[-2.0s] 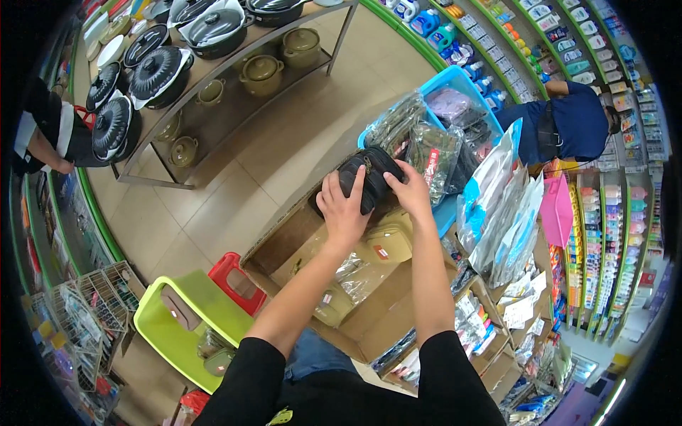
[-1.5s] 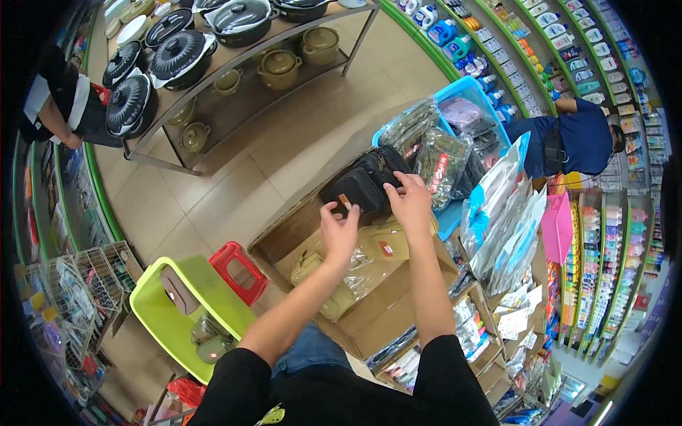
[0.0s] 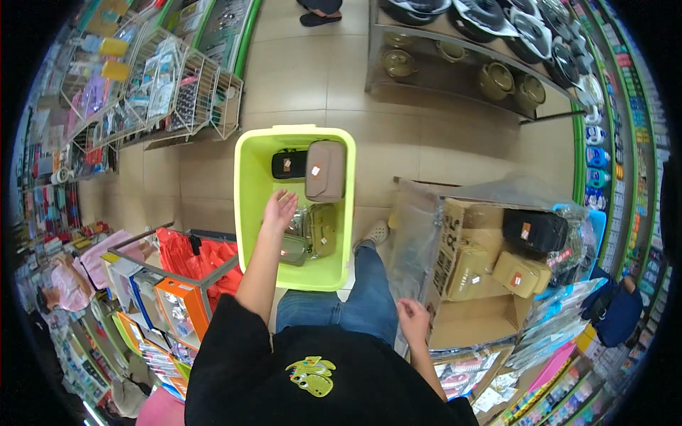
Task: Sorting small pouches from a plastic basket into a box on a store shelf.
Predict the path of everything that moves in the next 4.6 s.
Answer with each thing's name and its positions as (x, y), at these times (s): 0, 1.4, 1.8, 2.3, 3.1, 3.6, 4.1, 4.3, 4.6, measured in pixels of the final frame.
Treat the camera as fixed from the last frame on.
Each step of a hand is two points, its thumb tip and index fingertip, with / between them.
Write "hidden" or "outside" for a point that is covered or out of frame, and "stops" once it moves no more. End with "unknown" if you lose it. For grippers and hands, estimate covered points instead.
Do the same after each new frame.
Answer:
black pouch with orange label: (289, 165) (335, 285) (481, 273) (519, 227) stops
brown zippered pouch: (325, 170) (325, 170) (325, 170) (325, 170) (325, 170) (321, 172) (289, 248) (279, 262) (282, 255)
left hand: (281, 188)/(286, 189) (327, 292)/(329, 259) (369, 267)/(372, 246) (342, 256)/(342, 246) (307, 193)/(308, 202) (310, 173)/(310, 182) (269, 250)/(264, 228) (266, 256)/(268, 236) (267, 241)/(268, 235)
right hand: (401, 305)/(402, 302) (352, 308)/(372, 275) (487, 298)/(508, 280) (514, 238)/(532, 238) (507, 266)/(531, 266) (472, 299)/(494, 291) (443, 303)/(460, 294) (427, 302)/(440, 291) (422, 305)/(430, 297)

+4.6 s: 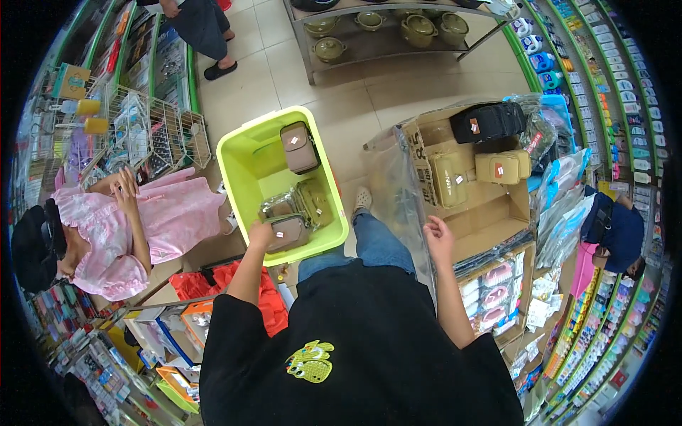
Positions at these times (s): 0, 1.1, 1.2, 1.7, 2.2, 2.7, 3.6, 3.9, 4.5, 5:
brown zippered pouch: (299, 147) (284, 177) (282, 210) (277, 240) (282, 242) stops
pair of black zippered pouches: hidden (299, 148) (299, 148) (299, 148) (299, 148) (302, 147) (276, 221) (339, 287) (421, 311) (449, 250)
dark gray zippered pouch: hidden hidden hidden hidden hidden hidden (315, 212) (370, 266) (428, 291) (473, 271)
left hand: (268, 232)/(268, 227) (267, 191)/(262, 182) (262, 215)/(259, 200) (257, 236)/(262, 224) (291, 161)/(280, 168) (298, 154)/(286, 153) (256, 223)/(273, 207) (309, 225)/(330, 207) (360, 273)/(368, 254) (396, 221)/(406, 215)
right hand: (425, 226)/(429, 216) (417, 256)/(420, 249) (413, 253)/(416, 245) (405, 247)/(406, 239) (409, 277)/(409, 271) (398, 298)/(397, 293) (373, 244)/(376, 231) (380, 254)/(387, 227) (444, 284)/(449, 266) (484, 264)/(492, 247)

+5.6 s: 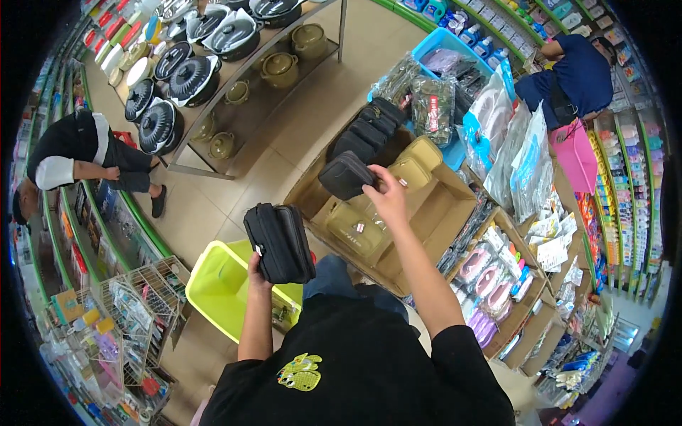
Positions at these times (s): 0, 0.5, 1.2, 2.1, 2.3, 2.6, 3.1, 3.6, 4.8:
pair of black zippered pouches: (279, 244) (285, 243) (314, 233) (310, 194) (317, 194) (320, 194) (323, 188) (317, 192) (317, 192)
pair of tan pouches: (355, 229) (355, 229) (355, 229) (355, 229) (355, 229) (355, 229) (355, 229) (363, 233) (388, 205)
left hand: (252, 254)/(267, 239) (262, 254)/(277, 240) (299, 242)/(302, 217) (294, 215)/(282, 182) (300, 214)/(296, 179) (300, 207)/(306, 176) (331, 210)/(319, 178) (337, 232)/(332, 225) (374, 193)/(378, 177)
right hand: (366, 188)/(371, 168) (350, 181)/(355, 166) (339, 209)/(340, 201) (334, 197)/(342, 180) (337, 194)/(346, 178) (340, 195)/(350, 176) (362, 200)/(372, 188) (372, 243)/(380, 230) (370, 230)/(386, 217)

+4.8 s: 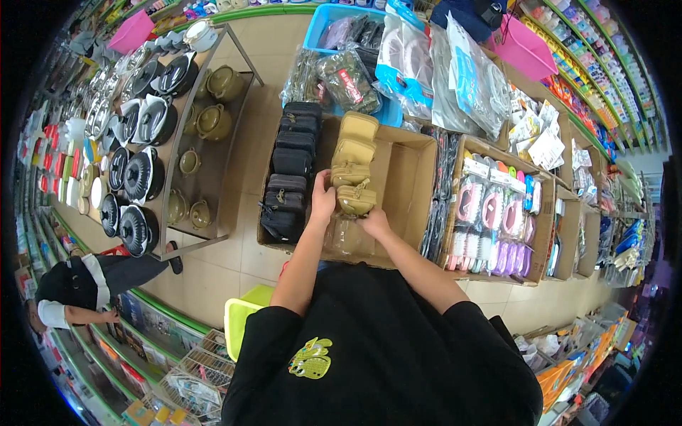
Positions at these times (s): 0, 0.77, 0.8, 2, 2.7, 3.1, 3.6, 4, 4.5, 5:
pair of tan pouches: (354, 191) (349, 187) (349, 188) (349, 184) (349, 185) (348, 177) stops
left hand: (335, 188)/(332, 171) (321, 156)/(335, 152) (320, 155)/(334, 152) (329, 171)/(333, 163) (324, 175)/(325, 168) (325, 223)/(319, 216) (350, 278)/(347, 272) (362, 336)/(357, 332) (318, 358)/(300, 354) (326, 362)/(307, 335)
right hand: (353, 221)/(362, 202) (374, 163)/(379, 153) (373, 163)/(378, 152) (371, 179)/(362, 183) (375, 179)/(365, 184) (382, 210)/(381, 210) (382, 257)/(381, 250) (401, 284)/(399, 280) (391, 303)/(389, 297) (393, 326)/(391, 317)

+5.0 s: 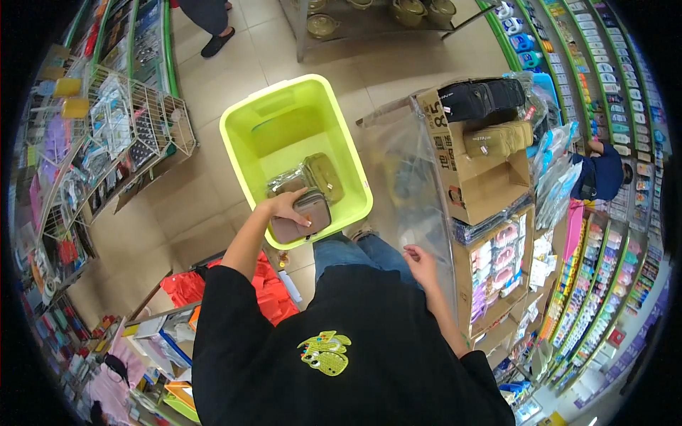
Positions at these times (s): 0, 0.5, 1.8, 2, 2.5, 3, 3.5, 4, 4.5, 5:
brown zippered pouch: hidden hidden (504, 156) (485, 153) (490, 150) stops
brown zippered pouch: (299, 216) (302, 220) (481, 162) (463, 158) (466, 156) (469, 153) stops
left hand: (306, 228)/(309, 187) (309, 229)/(313, 188) (475, 167)/(485, 141) (454, 163)/(466, 138) (464, 175)/(470, 135) (469, 174)/(471, 132) (466, 176)/(469, 136) (468, 172)/(469, 138) (321, 210)/(310, 190) (297, 218)/(297, 194)
right hand: (405, 255)/(407, 247) (398, 247)/(400, 239) (479, 171)/(486, 162) (462, 169)/(470, 160) (474, 168)/(478, 162) (480, 167)/(484, 162) (522, 148)/(524, 147) (524, 158)/(528, 156) (430, 189)/(428, 186) (330, 208)/(330, 196)

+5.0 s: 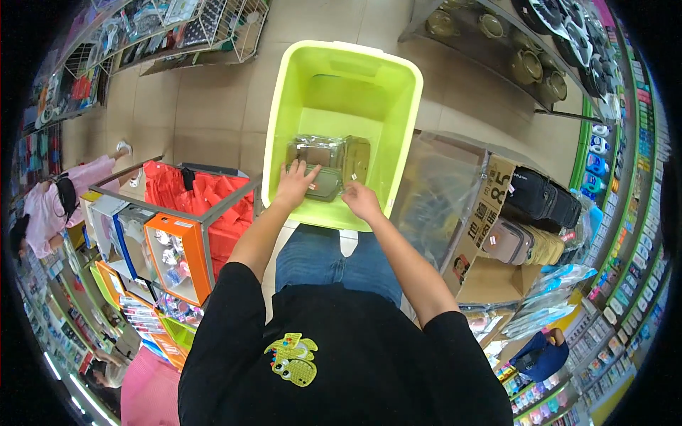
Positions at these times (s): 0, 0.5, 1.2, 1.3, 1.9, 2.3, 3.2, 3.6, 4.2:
small green pouch: (321, 183) (338, 189) (351, 195) (352, 194) (359, 189) (359, 176) (418, 226) hidden hidden
plastic-wrapped olive pouches: (315, 152) (315, 152) (312, 167) (313, 168) (318, 170) (308, 157) (451, 280) (508, 300) (511, 275)
left hand: (304, 187)/(318, 165) (319, 184)/(321, 157) (311, 168)/(326, 138) (314, 169)/(327, 138) (317, 172)/(335, 143) (298, 168)/(293, 125) (438, 278)/(438, 234) (499, 291)/(501, 267) (496, 262)/(493, 257)
right hand: (341, 198)/(347, 186) (345, 208)/(364, 191) (358, 216)/(371, 194) (358, 214)/(371, 192) (365, 206)/(377, 191) (366, 201)/(374, 179) (475, 304)/(479, 268) (515, 316)/(524, 294) (520, 284)/(533, 273)

